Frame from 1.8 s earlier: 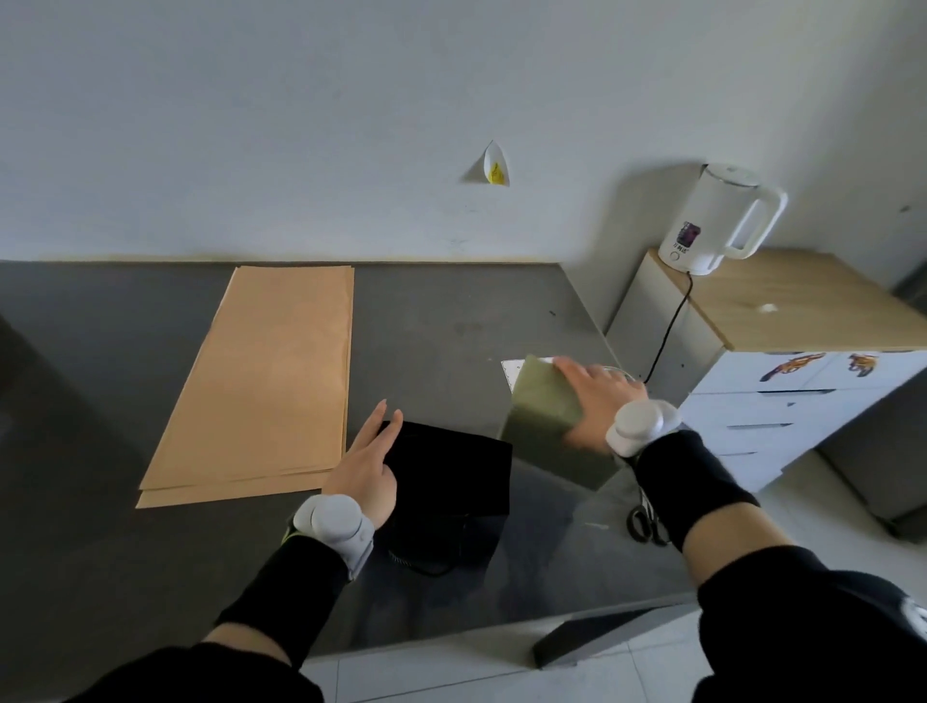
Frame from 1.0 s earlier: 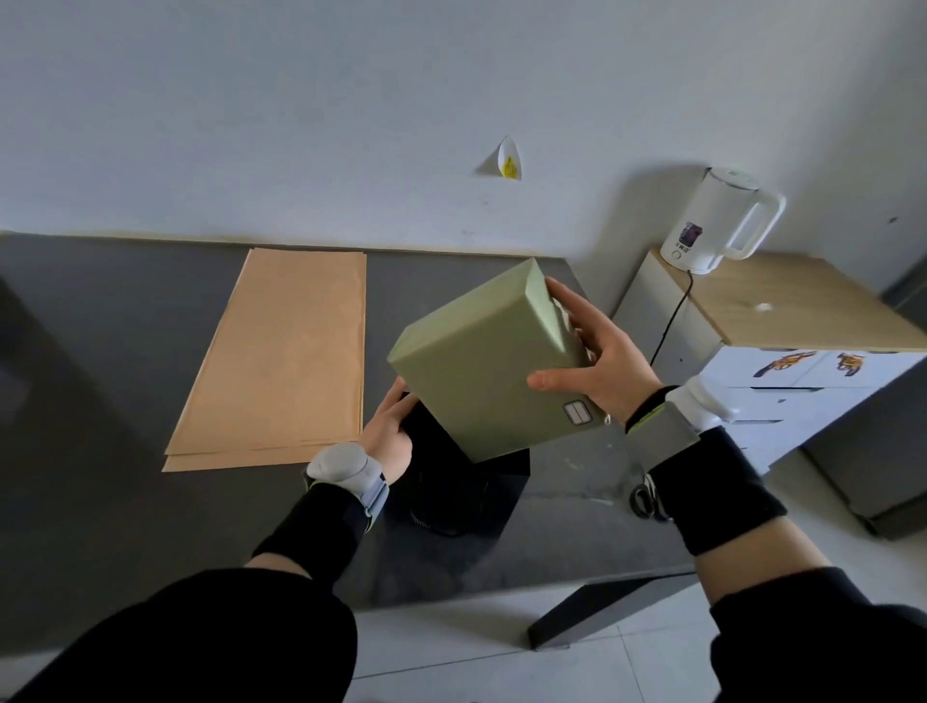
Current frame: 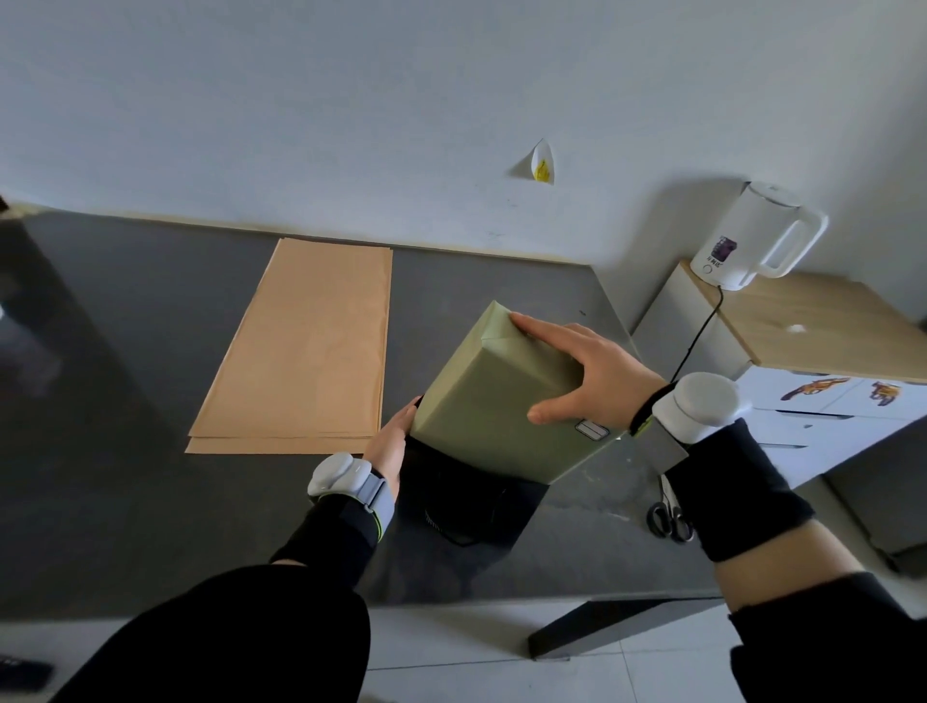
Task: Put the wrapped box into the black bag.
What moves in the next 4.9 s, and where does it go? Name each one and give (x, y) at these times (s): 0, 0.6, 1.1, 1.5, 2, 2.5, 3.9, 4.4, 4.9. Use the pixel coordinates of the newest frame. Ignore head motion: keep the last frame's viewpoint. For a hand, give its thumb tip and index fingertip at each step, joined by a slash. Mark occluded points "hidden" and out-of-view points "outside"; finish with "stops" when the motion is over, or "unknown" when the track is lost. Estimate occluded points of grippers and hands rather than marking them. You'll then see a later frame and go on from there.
green wrapped box: (504, 399) (473, 424) (461, 431) (453, 439) (481, 446) (481, 445) (486, 448) (511, 448) (512, 453)
black paper gift bag: (471, 493) (474, 491) (457, 489) (459, 491) (475, 485) (477, 480) (479, 479) (493, 479) (497, 487)
left hand: (416, 407)/(432, 399) (429, 406)/(443, 414) (424, 396)/(434, 397) (418, 400)/(439, 400) (420, 474)/(408, 389) (464, 485)/(433, 392) (468, 446)/(436, 397) (498, 474)/(501, 384) (499, 484)/(508, 411)
right hand: (527, 407)/(510, 307) (469, 447)/(447, 362) (451, 455)/(451, 396) (450, 450)/(451, 417) (528, 511)/(541, 411) (493, 494)/(535, 409) (484, 396)/(495, 388) (498, 385)/(504, 382) (516, 478)/(520, 403)

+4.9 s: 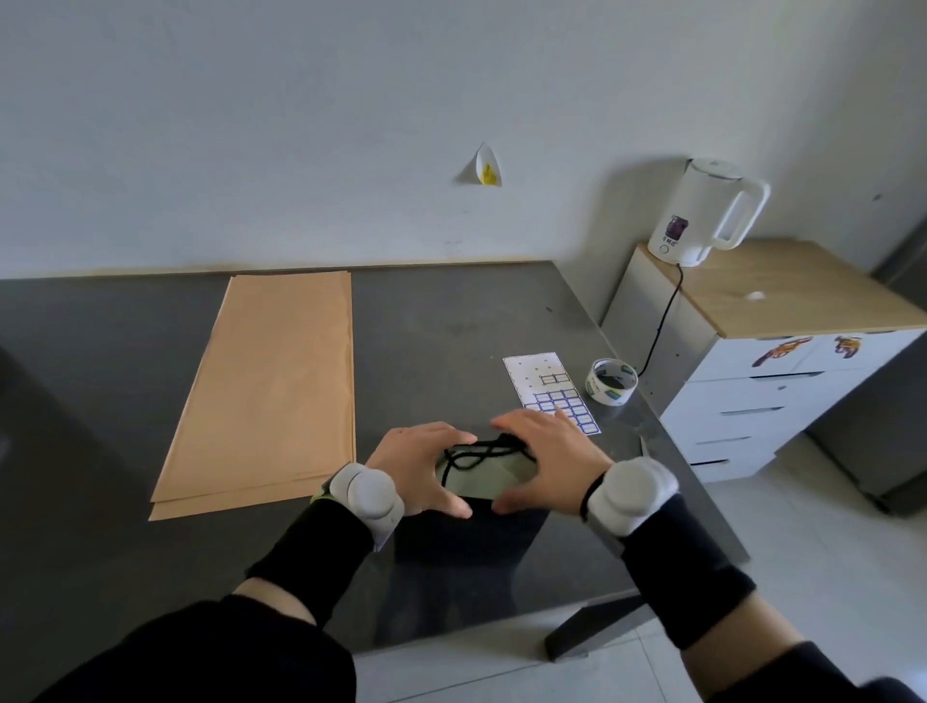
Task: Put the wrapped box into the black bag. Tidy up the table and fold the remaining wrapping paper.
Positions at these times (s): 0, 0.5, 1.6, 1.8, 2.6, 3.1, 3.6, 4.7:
green wrapped box: (485, 474) (488, 409) (493, 242) (474, 233) (460, 218) (473, 216) stops
black paper gift bag: (475, 510) (480, 447) (499, 255) (479, 247) (467, 243) stops
left hand: (477, 507)/(479, 429) (491, 431)/(499, 375) (512, 282)/(485, 223) (465, 293)/(429, 259) (464, 315)/(440, 307) (461, 320)/(443, 300) (511, 359)/(504, 353) (553, 406)/(517, 406)
right hand: (491, 501)/(487, 420) (487, 446)/(483, 365) (512, 253)/(500, 216) (495, 246)/(485, 210) (479, 238)/(472, 207) (511, 246)/(508, 209) (576, 360)/(582, 353) (604, 428)/(608, 412)

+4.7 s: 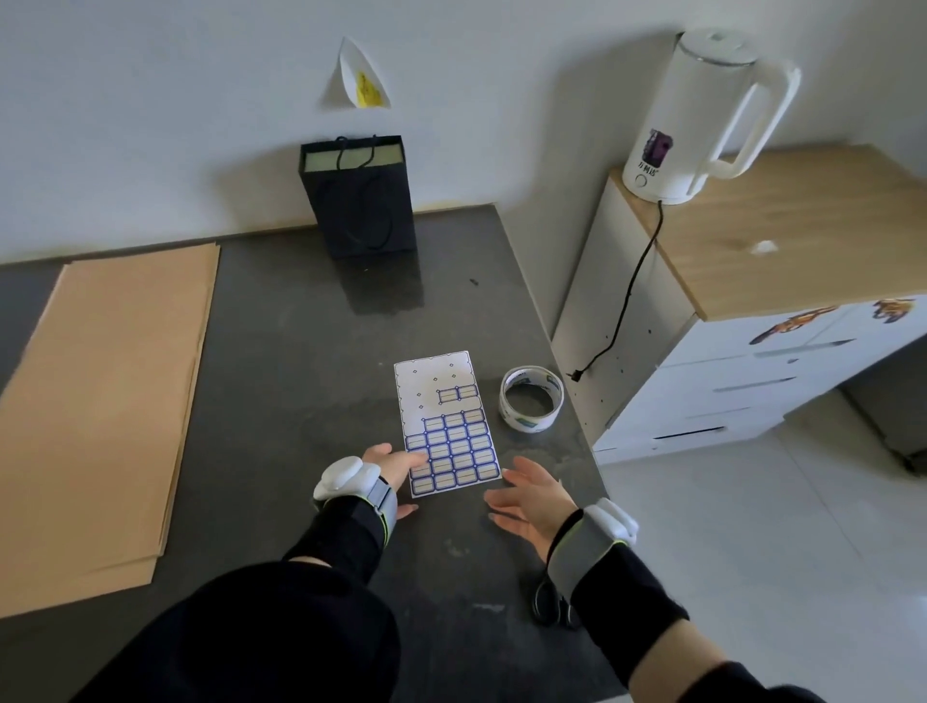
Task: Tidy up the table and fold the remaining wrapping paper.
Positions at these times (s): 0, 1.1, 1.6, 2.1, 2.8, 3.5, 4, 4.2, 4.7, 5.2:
green wrapped box: (353, 158) (353, 158) (353, 158) (353, 158) (353, 158) (349, 160) (363, 157) (376, 157) stops
black paper gift bag: (361, 200) (361, 200) (361, 200) (361, 200) (361, 200) (359, 195) (374, 195) (384, 192) stops
sheet of blue-bordered labels: (446, 422) (448, 414) (494, 299) (472, 290) (477, 244) stops
left hand: (427, 455)/(392, 445) (407, 450)/(402, 459) (440, 354)/(428, 333) (436, 377)/(418, 355) stops
right hand: (483, 498)/(509, 455) (484, 438)/(494, 451) (519, 310)/(515, 309) (488, 304)/(502, 280) (459, 278)/(468, 256) (382, 178)/(381, 145) (406, 169)/(410, 154) (414, 171)/(422, 156) (415, 176)/(423, 156) (483, 279)/(496, 255)

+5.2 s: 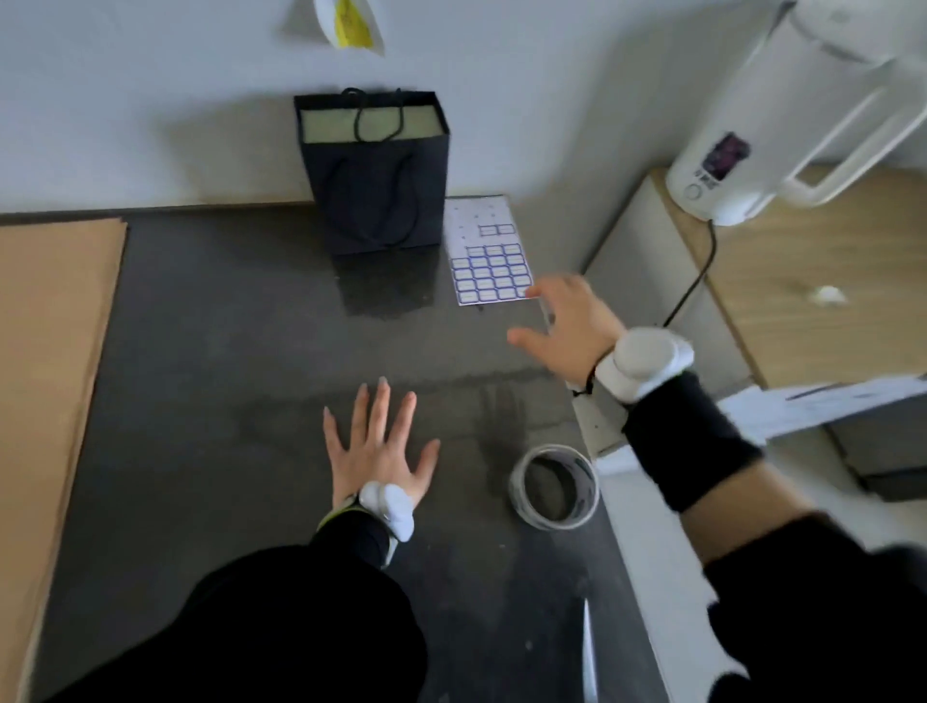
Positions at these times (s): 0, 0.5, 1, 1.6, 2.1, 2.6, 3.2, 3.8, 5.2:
roll of tape: (553, 487) (534, 464) (457, 327) stops
black-handled scissors: (588, 664) (588, 664) (588, 664) (588, 664) (588, 664) (569, 702) (584, 697) (551, 544) (498, 363)
right hand: (507, 332)/(524, 294) (514, 499)/(537, 416) (433, 350)/(469, 288) (450, 366)/(507, 299) (569, 550)/(587, 578) (578, 685)/outside (616, 692)/(608, 702) (550, 533)/(568, 556) (496, 344)/(506, 302)

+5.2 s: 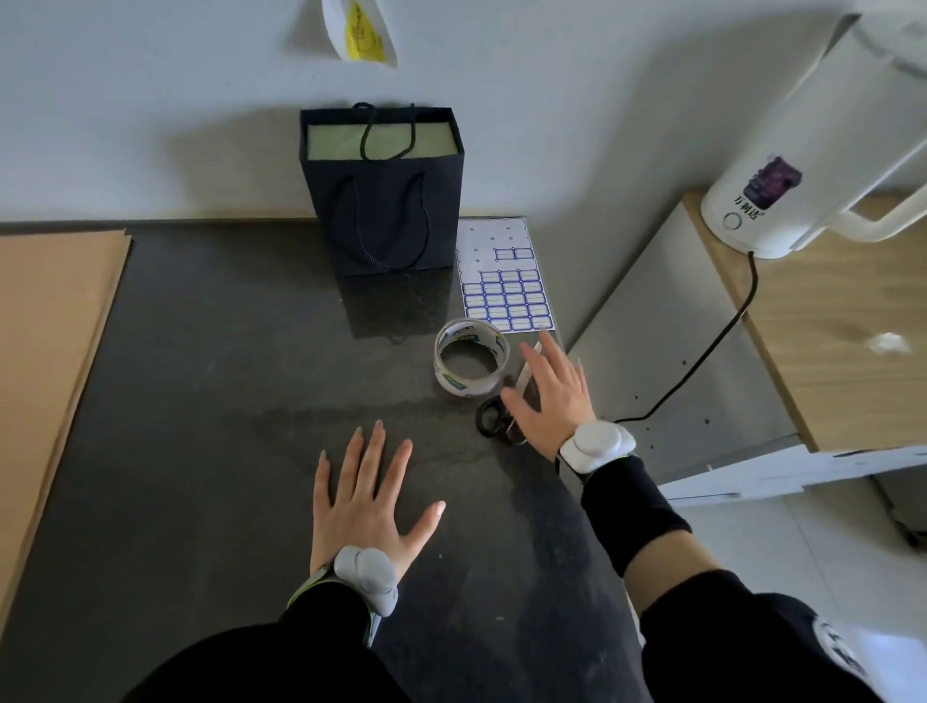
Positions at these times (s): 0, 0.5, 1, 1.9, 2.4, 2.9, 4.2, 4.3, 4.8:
stack of brown wrapping paper: (41, 384) (41, 384) (41, 384) (41, 384) (41, 384) (41, 384) (41, 384) (41, 384) (100, 432)
black-handled scissors: (510, 403) (509, 404) (509, 404) (517, 400) (533, 407) stops
left hand: (436, 493)/(402, 448) (436, 500)/(402, 446) (435, 495)/(402, 445) (435, 500)/(401, 447) (435, 497)/(401, 447) (438, 498)/(408, 433) outside outside outside
right hand: (508, 383)/(521, 336) (517, 328)/(508, 297) (524, 310)/(528, 278) (481, 383)/(547, 314) (507, 435)/(538, 382) (534, 507)/(568, 446) outside outside outside/(43, 658)

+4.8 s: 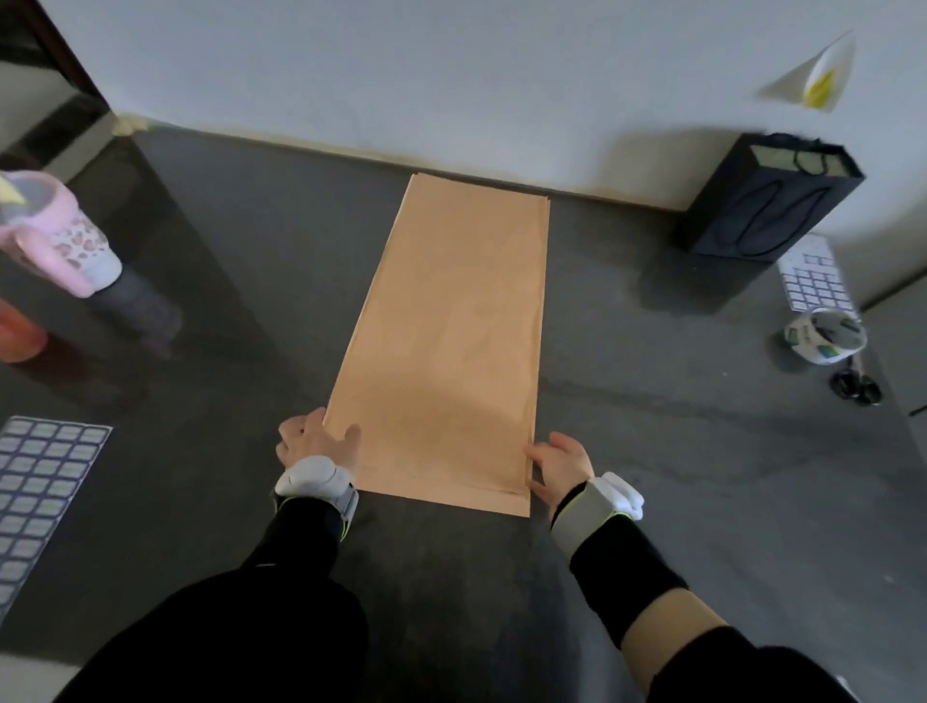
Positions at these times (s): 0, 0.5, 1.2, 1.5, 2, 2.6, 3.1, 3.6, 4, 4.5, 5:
stack of brown wrapping paper: (456, 333) (478, 342) (556, 378) (566, 430) (652, 396) (705, 301) (689, 394) (655, 369) (670, 333) (696, 284) (693, 300)
left hand: (353, 429)/(328, 417) (397, 435)/(385, 463) (640, 546)/(642, 573) (757, 625)/outside (875, 388)/(810, 259) outside outside (660, 357)/(639, 381) (639, 350)/(628, 342) (633, 341)/(630, 344) (627, 382)/(601, 336)
right hand: (518, 452)/(546, 440) (551, 461)/(553, 477) (673, 508)/(651, 534) (853, 585)/(843, 581) outside outside outside outside outside outside (901, 524)/outside

